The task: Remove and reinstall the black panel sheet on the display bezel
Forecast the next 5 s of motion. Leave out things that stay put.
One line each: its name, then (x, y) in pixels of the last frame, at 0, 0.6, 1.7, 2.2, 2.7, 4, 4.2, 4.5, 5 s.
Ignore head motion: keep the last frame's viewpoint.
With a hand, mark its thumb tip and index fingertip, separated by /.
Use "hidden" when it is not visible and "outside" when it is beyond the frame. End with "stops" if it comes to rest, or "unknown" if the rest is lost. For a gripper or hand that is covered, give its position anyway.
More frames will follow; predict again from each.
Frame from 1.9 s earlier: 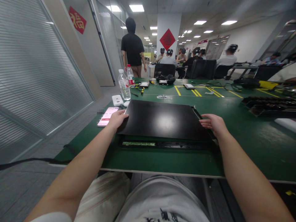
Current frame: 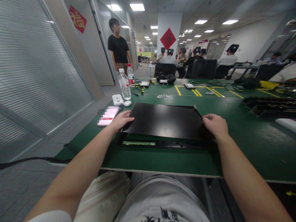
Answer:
left hand: (136, 120)/(135, 113) (137, 119)/(135, 112) (137, 121)/(135, 111) (137, 120)/(135, 110) (135, 119)/(132, 109) (135, 121)/(134, 118) (136, 122)/(134, 118) (134, 122)/(135, 118) (130, 123)/(134, 119)

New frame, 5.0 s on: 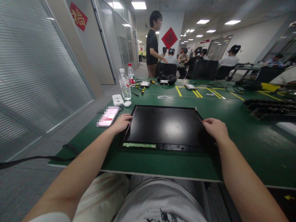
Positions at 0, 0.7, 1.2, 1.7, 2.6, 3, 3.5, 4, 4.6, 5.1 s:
black panel sheet: (166, 124) (165, 124) (164, 125) (164, 125) (164, 123) (164, 121) (163, 122) (163, 123) (167, 112) (186, 109)
left hand: (130, 124)/(134, 119) (129, 123)/(134, 119) (130, 122)/(131, 115) (129, 121)/(132, 120) (131, 119)/(131, 113) (133, 114)/(128, 109) (133, 117)/(133, 115) (134, 117)/(131, 120) (126, 107)/(124, 109) (131, 113)/(132, 112)
right hand: (204, 123)/(202, 124) (203, 124)/(201, 125) (203, 124)/(200, 124) (202, 126)/(200, 125) (201, 126)/(199, 124) (201, 126)/(199, 124) (201, 126)/(199, 124) (201, 125)/(199, 123) (209, 114)/(204, 110) (218, 114)/(215, 115)

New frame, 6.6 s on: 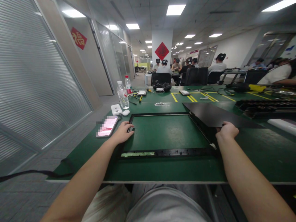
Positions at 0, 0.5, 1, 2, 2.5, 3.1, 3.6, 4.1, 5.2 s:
black panel sheet: (216, 115) (216, 116) (215, 115) (213, 110) (192, 116) (166, 122) (159, 123) (158, 124) (162, 127)
left hand: (134, 132)/(134, 128) (134, 132)/(134, 129) (134, 132)/(134, 129) (134, 131)/(134, 127) (128, 118)/(129, 116) (130, 123)/(129, 119) (124, 120)/(123, 115) (126, 121)/(124, 117) (133, 124)/(130, 122)
right hand: (222, 123)/(228, 123) (219, 124)/(223, 123) (218, 125)/(222, 123) (218, 121)/(223, 118) unknown

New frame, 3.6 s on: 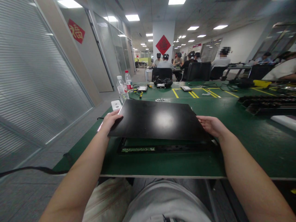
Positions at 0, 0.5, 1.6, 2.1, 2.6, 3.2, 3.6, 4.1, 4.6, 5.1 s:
black panel sheet: (159, 118) (158, 120) (162, 123) stops
left hand: (123, 115)/(122, 111) (125, 116)/(124, 113) (133, 120)/(130, 118) (133, 123)/(131, 117) (134, 123)/(131, 117) (133, 123)/(131, 116) (133, 123)/(131, 116) (131, 122)/(132, 115) (131, 122)/(130, 114) (132, 123)/(134, 118)
right hand: (199, 120)/(194, 117) (201, 118)/(198, 115) (202, 117)/(200, 115) (203, 117)/(200, 116) (201, 118)/(200, 118) (202, 119)/(200, 120) (202, 119)/(200, 121) stops

